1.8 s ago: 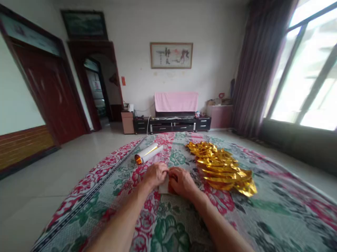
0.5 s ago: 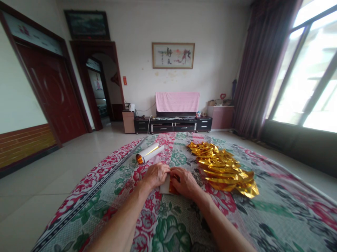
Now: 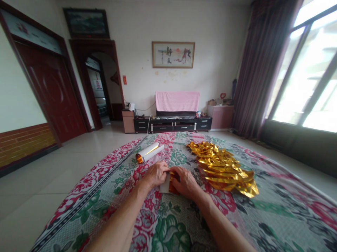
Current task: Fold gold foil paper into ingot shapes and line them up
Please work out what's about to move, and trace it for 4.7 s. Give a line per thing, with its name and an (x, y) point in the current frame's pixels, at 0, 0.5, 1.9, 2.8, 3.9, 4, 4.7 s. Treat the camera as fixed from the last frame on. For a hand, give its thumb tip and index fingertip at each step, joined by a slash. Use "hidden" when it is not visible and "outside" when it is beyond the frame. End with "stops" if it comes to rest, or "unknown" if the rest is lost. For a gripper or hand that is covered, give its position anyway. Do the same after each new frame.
left hand: (164, 173)/(171, 174) (165, 173)/(171, 175) (168, 172)/(172, 173) (168, 172)/(173, 173) (160, 165)/(166, 162) (164, 166)/(167, 163) (165, 169)/(166, 163)

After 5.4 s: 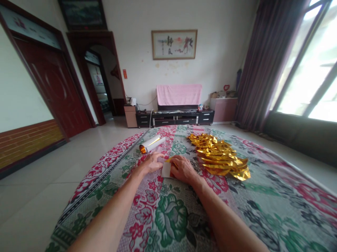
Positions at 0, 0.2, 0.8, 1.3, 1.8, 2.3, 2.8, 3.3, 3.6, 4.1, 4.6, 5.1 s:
left hand: (160, 165)/(165, 157) (157, 172)/(166, 167) (159, 175)/(166, 170) (155, 173)/(165, 168) (159, 169)/(166, 166) (163, 177)/(167, 175) (165, 172)/(167, 173) stops
right hand: (173, 166)/(169, 164) (172, 168)/(169, 164) (171, 169)/(169, 163) (171, 169)/(170, 163) (171, 169)/(170, 163) (171, 169)/(170, 163) (171, 169)/(170, 163) (171, 170)/(169, 163) (171, 175)/(168, 164) stops

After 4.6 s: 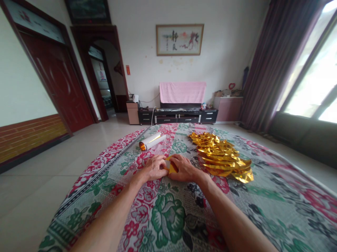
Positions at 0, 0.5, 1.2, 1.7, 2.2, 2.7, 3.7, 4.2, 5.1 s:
left hand: (166, 172)/(166, 170) (165, 171)/(165, 170) (164, 170)/(165, 170) (164, 170)/(165, 170) (164, 170)/(166, 166) (165, 170)/(166, 170) (168, 174)/(167, 170) (167, 172)/(166, 170) (158, 166)/(165, 160)
right hand: (170, 175)/(168, 162) (169, 175)/(168, 162) (170, 176)/(167, 161) (170, 176)/(167, 161) (169, 176)/(167, 162) (169, 176)/(167, 162) (166, 167)/(167, 162) (167, 168)/(168, 161) (169, 170)/(168, 161)

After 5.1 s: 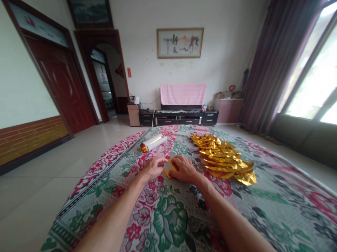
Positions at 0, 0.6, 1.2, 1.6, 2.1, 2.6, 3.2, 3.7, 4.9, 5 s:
left hand: (160, 168)/(167, 162) (168, 174)/(170, 161) (166, 173)/(166, 164) (164, 171)/(165, 169) (171, 178)/(167, 174) (168, 175)/(166, 173) (167, 173)/(167, 172) (166, 172)/(168, 173) (160, 167)/(169, 168) (160, 166)/(169, 168)
right hand: (170, 172)/(170, 163) (171, 172)/(170, 163) (171, 171)/(172, 166) (170, 168)/(176, 166) (174, 166)/(180, 164) (175, 165)/(179, 163) (180, 162)/(181, 164) (176, 165)/(172, 167) (170, 171)/(168, 173) (170, 171)/(168, 173)

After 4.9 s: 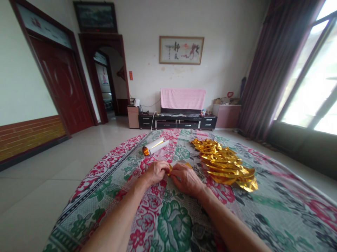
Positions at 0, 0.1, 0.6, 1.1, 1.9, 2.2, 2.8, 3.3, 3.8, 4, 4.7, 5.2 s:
left hand: (162, 171)/(171, 173) (163, 170)/(171, 172) (161, 171)/(171, 173) (164, 171)/(171, 171) (166, 169)/(168, 170) (166, 169)/(168, 171) (168, 169)/(168, 172) (169, 169)/(167, 172) (169, 169)/(167, 172) (170, 169)/(167, 172) (166, 166)/(167, 172) (166, 169)/(169, 169)
right hand: (173, 175)/(170, 177) (173, 175)/(171, 177) (174, 171)/(172, 174) (175, 170)/(174, 175) (175, 169)/(170, 169) (174, 169)/(171, 171) (178, 169)/(172, 171) (179, 169)/(173, 172) (179, 168)/(171, 170) (177, 168)/(172, 172) stops

